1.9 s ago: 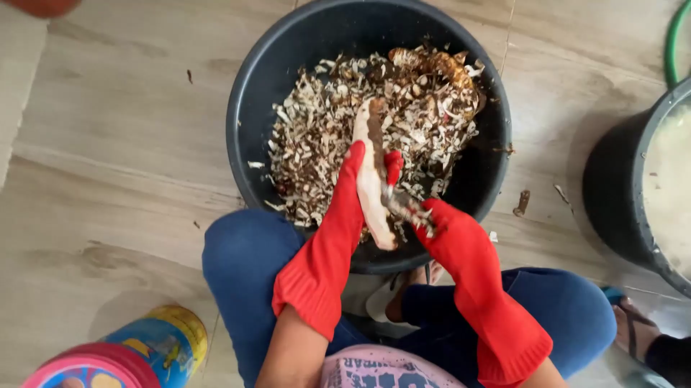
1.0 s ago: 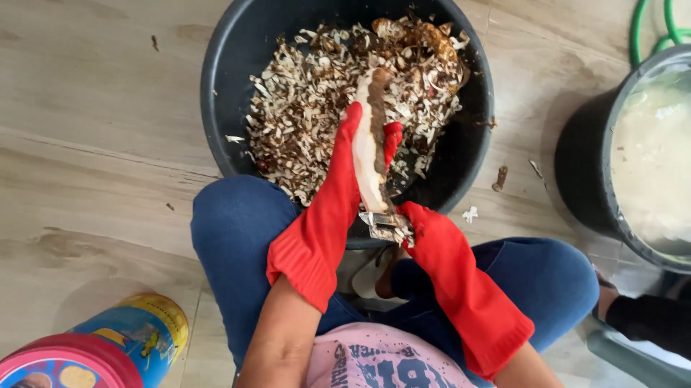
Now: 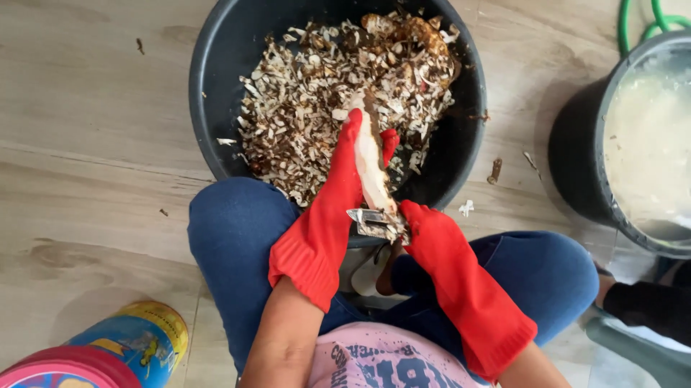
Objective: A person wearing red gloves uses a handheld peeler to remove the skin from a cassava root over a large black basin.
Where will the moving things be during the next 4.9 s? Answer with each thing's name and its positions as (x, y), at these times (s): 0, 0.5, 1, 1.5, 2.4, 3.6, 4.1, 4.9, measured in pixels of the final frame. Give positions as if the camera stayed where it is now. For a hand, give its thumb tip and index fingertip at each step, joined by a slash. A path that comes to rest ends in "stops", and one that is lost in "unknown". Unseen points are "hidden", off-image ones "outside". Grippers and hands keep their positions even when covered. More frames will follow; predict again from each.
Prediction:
partly peeled cassava root: (369, 153) (379, 167) (378, 159) (373, 153) (361, 145) (373, 156) (360, 155) (364, 168)
metal peeler with yellow handle: (381, 224) (377, 206) (378, 213) (374, 205) (397, 192) (370, 191) (370, 177) (406, 148)
left hand: (349, 112)/(371, 125) (369, 113)/(395, 127) (370, 99)/(403, 122) (359, 118)/(388, 133) (337, 90)/(368, 98) (358, 120)/(398, 135) (359, 161)/(346, 160) (330, 164)/(344, 140)
right hand: (399, 233)/(401, 214) (393, 216)/(392, 188) (389, 232)/(387, 200) (389, 207)/(383, 189) (401, 205)/(403, 185) (386, 202)/(390, 183) (393, 171)/(395, 154) (396, 167)/(394, 157)

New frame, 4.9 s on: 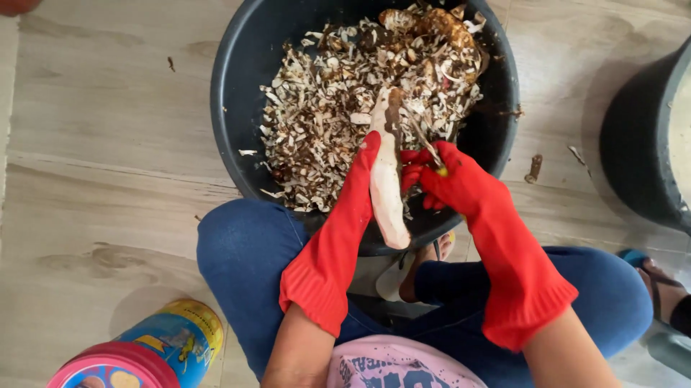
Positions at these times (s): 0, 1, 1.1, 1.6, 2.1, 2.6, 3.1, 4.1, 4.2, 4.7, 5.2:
partly peeled cassava root: (385, 169) (397, 185) (394, 182) (405, 199) (398, 189) (396, 179) (398, 185) (377, 135) (379, 137) (376, 122) (365, 118)
metal peeler with yellow handle: (428, 149) (411, 153) (406, 160) (435, 140) (414, 151) (414, 148) (451, 133) (419, 224) (417, 227) (416, 213) (433, 209)
left hand: (349, 167)/(364, 141) (385, 155)/(408, 164) (382, 153)/(404, 163) (394, 165)/(430, 202) (413, 173)/(403, 157) (415, 182)/(390, 152) (409, 180)/(403, 161) (352, 107)/(390, 108) (353, 104)/(390, 106) (363, 111)/(367, 93) (363, 119)/(342, 87)
right hand: (416, 170)/(415, 158) (424, 172)/(425, 158) (418, 186)/(421, 166) (436, 153)/(434, 146) (436, 177)/(432, 160) (416, 174)/(424, 173) (431, 147)/(435, 143) (417, 244)/(430, 205) (416, 244)/(429, 205) (388, 235)/(403, 195) (399, 238)/(410, 185)

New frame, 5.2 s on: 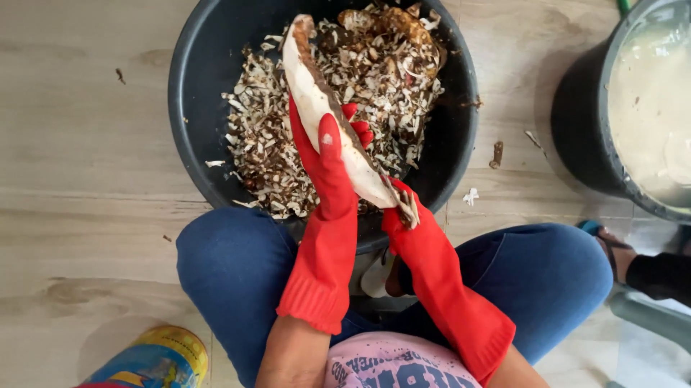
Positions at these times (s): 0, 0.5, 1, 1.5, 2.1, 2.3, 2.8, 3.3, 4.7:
partly peeled cassava root: (329, 119) (350, 105) (339, 110) (320, 97) (361, 132) (360, 131) (353, 131) (358, 129) (372, 144)
metal peeler with yellow handle: (405, 203) (391, 197) (397, 196) (399, 193) (382, 202) (381, 191) (390, 161) (374, 174) (380, 153)
left hand: (328, 120)/(303, 89) (379, 147)/(318, 86) (420, 8)/(420, 6) (284, 70)/(342, 62) (342, 90)/(381, 96) (339, 92)/(374, 96) (329, 103)/(365, 103) (335, 100)/(374, 103) (344, 118)/(389, 118)
right hand: (375, 234)/(381, 182) (361, 202)/(361, 229) (375, 224)/(377, 242) (388, 199)/(386, 176) (390, 203)/(381, 165) (384, 193)/(379, 155) (385, 211)/(379, 179) (416, 180)/(387, 147) (399, 166)/(395, 135)

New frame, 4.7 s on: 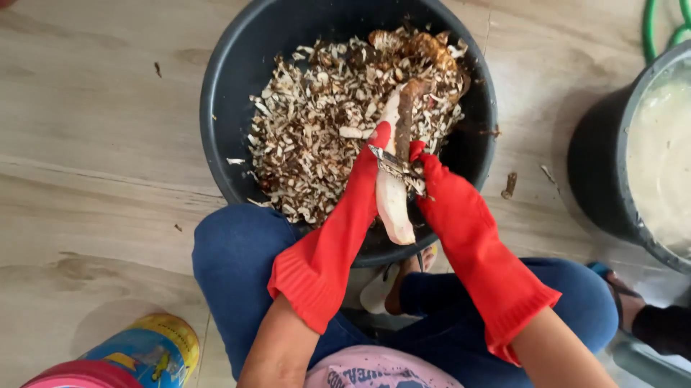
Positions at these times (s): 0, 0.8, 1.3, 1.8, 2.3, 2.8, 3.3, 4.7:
partly peeled cassava root: (394, 161) (394, 157) (387, 150) (388, 162) (373, 161) (381, 159) (402, 187) (385, 196)
metal peeler with yellow handle: (402, 170) (401, 164) (391, 178) (391, 164) (405, 180) (392, 167) (421, 148) (414, 143)
left hand: (370, 132)/(413, 138) (378, 120)/(419, 140) (375, 118)/(413, 133) (378, 124)/(398, 124) (339, 112)/(377, 116) (357, 126)/(378, 131) (405, 145)/(418, 158) (372, 160)/(398, 178)
right hand: (419, 185)/(418, 155) (414, 196)/(411, 164) (410, 194)/(408, 164) (411, 180)/(416, 157) (406, 202)/(404, 175) (418, 188)/(419, 163) (426, 177)/(430, 162) (421, 159)/(431, 155)

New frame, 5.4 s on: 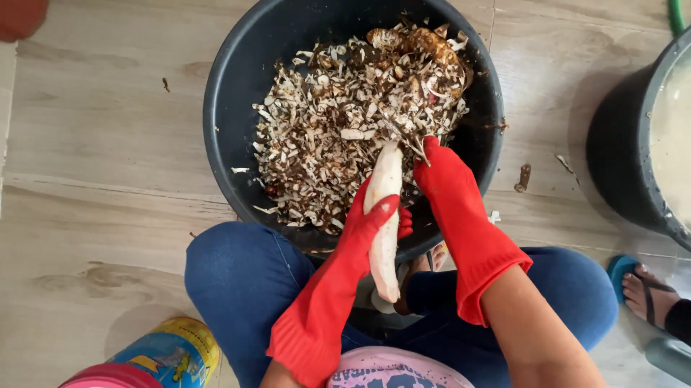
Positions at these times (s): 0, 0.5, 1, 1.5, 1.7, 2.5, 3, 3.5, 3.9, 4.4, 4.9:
partly peeled cassava root: (383, 210) (372, 198) (375, 199) (379, 211) (384, 215) (352, 175) (342, 112) (341, 109) (339, 104) (349, 113) (342, 116)
metal peeler with yellow handle: (413, 144) (391, 157) (414, 140) (394, 154) (399, 150) (413, 105) (374, 183) (378, 222) (380, 222) (371, 224) (385, 195)
left hand: (393, 197)/(378, 177) (382, 186)/(361, 162) (378, 190)/(366, 169) (382, 194)/(387, 187) (386, 197)/(387, 189) (328, 153)/(359, 158) (316, 98)/(356, 97) (318, 82)/(375, 94) (320, 85)/(373, 88) (328, 84)/(381, 85) (312, 86)/(369, 82)
right hand: (415, 159)/(428, 156) (406, 181)/(408, 165) (418, 148)/(423, 155) (406, 167)/(415, 162) (412, 169)/(417, 155) (407, 129)/(414, 128) (388, 188)/(391, 166) (389, 222)/(384, 197) (400, 227)/(387, 197) (387, 228)/(378, 218) (382, 209)/(379, 191)

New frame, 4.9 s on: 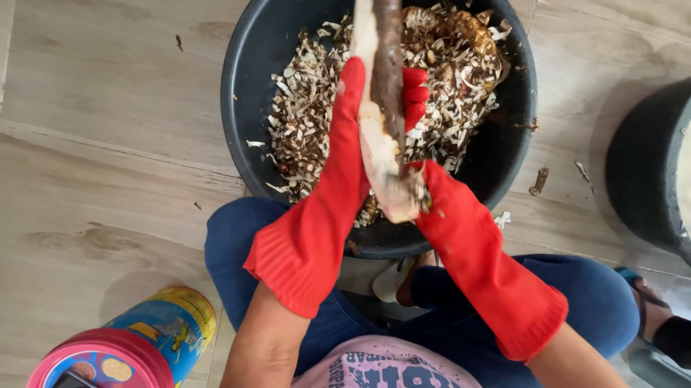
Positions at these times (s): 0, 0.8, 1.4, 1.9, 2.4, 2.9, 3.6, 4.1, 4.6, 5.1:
partly peeled cassava root: (380, 102) (395, 107) (390, 102) (394, 107) (404, 109) (411, 116) (401, 115) (409, 117) (407, 119) (415, 162)
metal peeler with yellow handle: (410, 190) (403, 177) (431, 149) (405, 157) (408, 154) (402, 141) (464, 106) (398, 139) (411, 131) (437, 108)
left hand: (355, 66)/(414, 68) (374, 77)/(422, 77) (354, 84)/(401, 75) (362, 86)/(427, 96) (367, 80)/(428, 94) (383, 95)/(420, 97) (369, 92)/(413, 104) (393, 107)/(409, 97) (392, 101)/(420, 95) (406, 118)/(438, 136)
right hand: (407, 204)/(404, 185) (422, 204)/(418, 160) (417, 159)/(431, 135) (429, 171)/(432, 135) (436, 177)/(441, 149) (438, 164)/(437, 125) (435, 136)/(432, 150) (430, 171)/(435, 136) (440, 165)/(448, 133) (468, 103)/(449, 138)

